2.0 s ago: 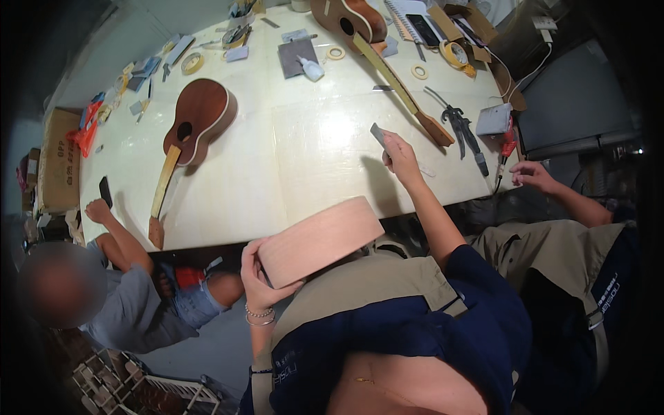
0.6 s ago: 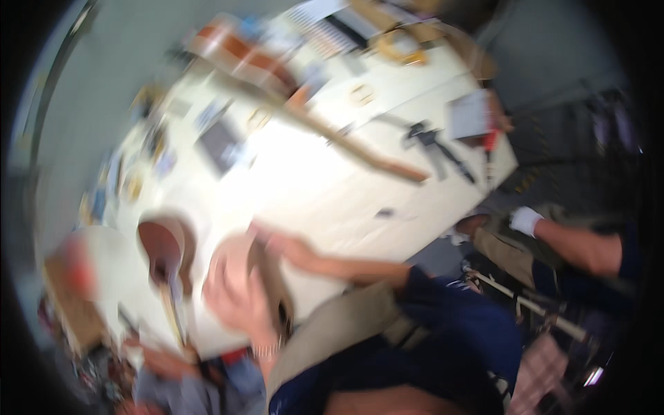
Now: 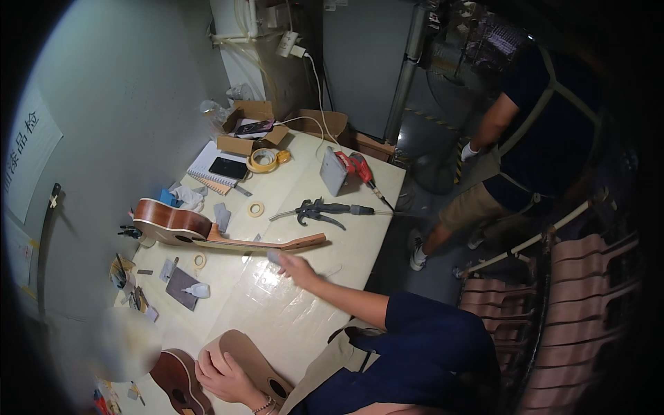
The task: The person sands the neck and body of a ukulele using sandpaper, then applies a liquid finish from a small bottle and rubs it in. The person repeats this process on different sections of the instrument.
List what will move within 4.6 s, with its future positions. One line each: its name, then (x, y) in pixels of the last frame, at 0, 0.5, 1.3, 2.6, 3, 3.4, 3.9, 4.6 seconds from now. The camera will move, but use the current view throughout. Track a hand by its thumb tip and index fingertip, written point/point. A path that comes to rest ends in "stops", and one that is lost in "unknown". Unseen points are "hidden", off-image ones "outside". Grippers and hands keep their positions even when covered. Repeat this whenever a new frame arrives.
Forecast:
unfinished pale wooden ukulele: (245, 371) (250, 372) (232, 367) (237, 411) outside stops
small gray sandpaper pad: (275, 256) (432, 182) (269, 318) (245, 273) stops
small white squeeze bottle: (197, 290) (197, 290) (197, 290) (207, 290) (234, 354) outside outside outside
left hand: (226, 355)/(205, 353) (219, 350)/(202, 350) (233, 351)/(209, 346) outside outside outside stops
right hand: (283, 255)/(277, 252) (443, 186)/(433, 174) (274, 316)/(265, 314) (209, 287)/(213, 279) (240, 331)/(239, 330) (278, 397)/(265, 388) (278, 404)/(263, 395) (274, 401)/(259, 392)

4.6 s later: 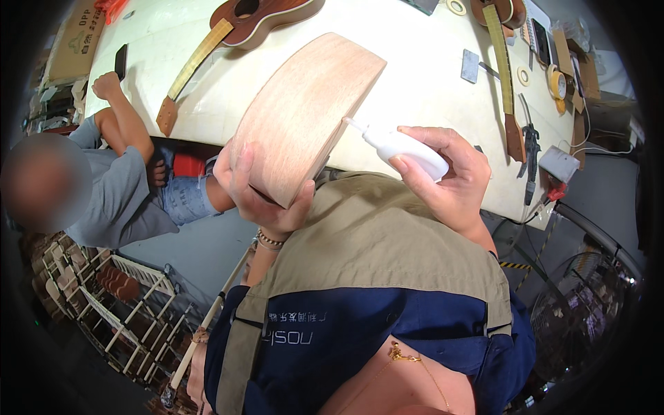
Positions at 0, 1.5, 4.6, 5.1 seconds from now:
unfinished pale wooden ukulele: (306, 119) (309, 114) (315, 87) (321, 90)
small gray sandpaper pad: (470, 66) (470, 66) (388, 31) (359, 57)
small white squeeze bottle: (407, 151) (420, 129) (427, 7) (427, 7)
left hand: (312, 183)/(243, 147) (308, 182)/(240, 148) (305, 146)/(238, 100) (315, 156)/(252, 105)
right hand: (396, 158)/(404, 129) (402, 145)/(410, 118) (385, 73)/(385, 39) (382, 93)/(362, 68)

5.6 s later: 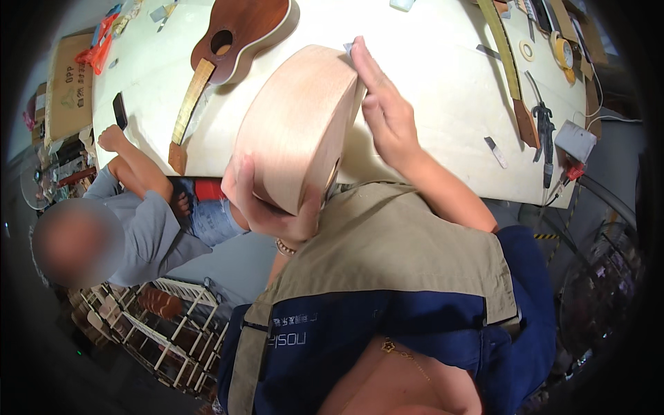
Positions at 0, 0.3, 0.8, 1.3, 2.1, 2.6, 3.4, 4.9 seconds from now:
unfinished pale wooden ukulele: (301, 130) (303, 131) (299, 136) (299, 139) (304, 126) (300, 137) (306, 122) (297, 192)
small gray sandpaper pad: (352, 51) (326, 72) (300, 107) (285, 119) (376, 58) (291, 109) (335, 56) (454, 93)
left hand: (310, 186)/(236, 160) (312, 185)/(242, 157) (312, 188)/(241, 159) (306, 188)/(237, 157) (302, 178)/(231, 147) (314, 181)/(243, 151) (313, 175)/(241, 144) (265, 259)/(216, 208)
right hand: (337, 131)/(322, 82) (341, 125)/(322, 84) (348, 137)/(326, 87) (334, 157)/(308, 105) (376, 80)/(366, 48) (336, 154)/(301, 110) (363, 120)/(336, 62) (362, 198)/(338, 77)

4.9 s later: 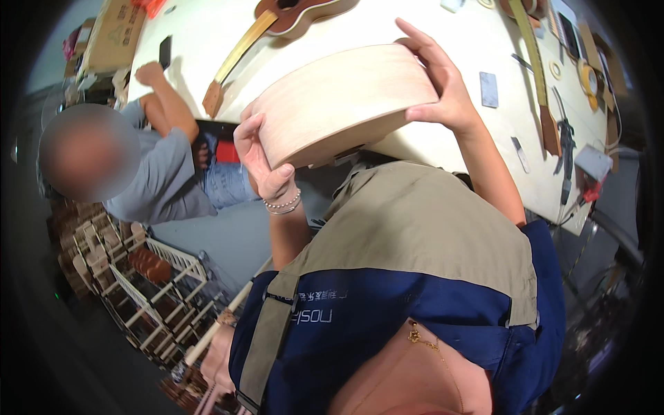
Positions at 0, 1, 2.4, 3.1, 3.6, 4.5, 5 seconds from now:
unfinished pale wooden ukulele: (340, 106) (345, 90) (354, 124) (342, 129) (337, 134) (364, 111) (394, 75)
left hand: (285, 173)/(251, 113) (314, 86)/(320, 85) (232, 147)/(243, 150) (240, 157)/(251, 156) (253, 165)/(266, 168) (228, 144)/(229, 139) (319, 65)/(267, 51)
right hand: (403, 121)/(395, 26) (445, 114)/(428, 90) (431, 128)/(418, 69) (411, 130)/(398, 65) (397, 125)/(383, 73) (440, 120)/(438, 50) (434, 112)/(435, 43)

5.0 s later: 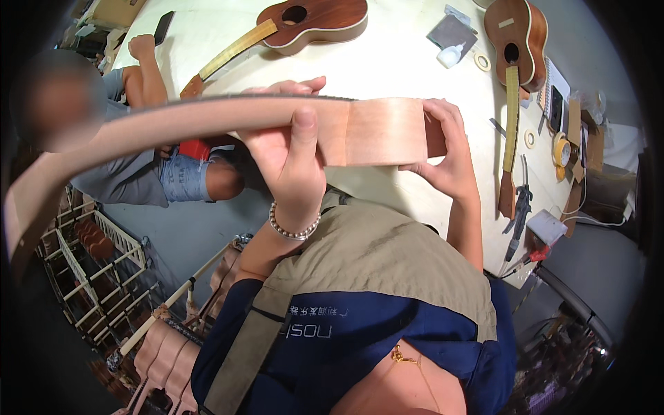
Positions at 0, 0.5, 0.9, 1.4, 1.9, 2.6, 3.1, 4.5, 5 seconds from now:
unfinished pale wooden ukulele: (373, 131) (441, 115) (476, 135) (443, 110) (440, 115) (432, 113) (444, 118) stops
small gray sandpaper pad: hidden hidden hidden (464, 140) (470, 121) (476, 133) (478, 136) (472, 131) (472, 133)
left hand: (307, 110)/(261, 81) (449, 69)/(425, 21) (486, 88)/(473, 37) (487, 2)/outside (504, 42)/(478, 29) (526, 76)/(506, 49) (534, 89)/(501, 64) (517, 76)/(503, 52) (534, 79)/(510, 53)
right hand: (400, 166)/(421, 103) (442, 151)/(474, 98) (484, 161)/(496, 133) (451, 141)/(467, 138) (448, 140)/(458, 111) (463, 147)/(469, 125) (472, 152)/(475, 131) (463, 150)/(475, 129) (464, 152)/(473, 132)

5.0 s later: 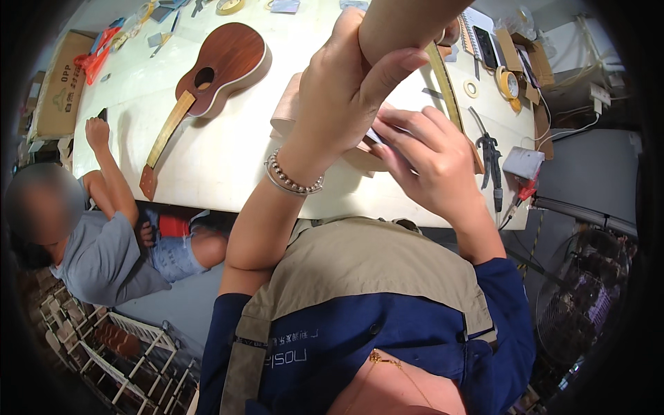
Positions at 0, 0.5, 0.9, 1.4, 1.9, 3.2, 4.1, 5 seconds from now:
unfinished pale wooden ukulele: (337, 135) (353, 131) (354, 127) (350, 119) (298, 133) (307, 158) (317, 142) (350, 176)
small gray sandpaper pad: (379, 133) (384, 121) (399, 124) (370, 120) (438, 132) stops
left hand: (411, 48)/(387, 31) (404, 47)/(382, 31) (391, 40)/(370, 25) (407, 31)/(388, 38) (271, 88)/(265, 62) (194, 194)/(200, 175) (200, 183)/(210, 165) (210, 189)/(216, 135)
right hand: (389, 147)/(386, 126) (389, 138)/(388, 121) (401, 141)/(401, 128) (382, 147)/(379, 134) (405, 145)/(412, 127) (418, 135)/(382, 126) (436, 132)/(390, 121) (418, 146)/(408, 127)

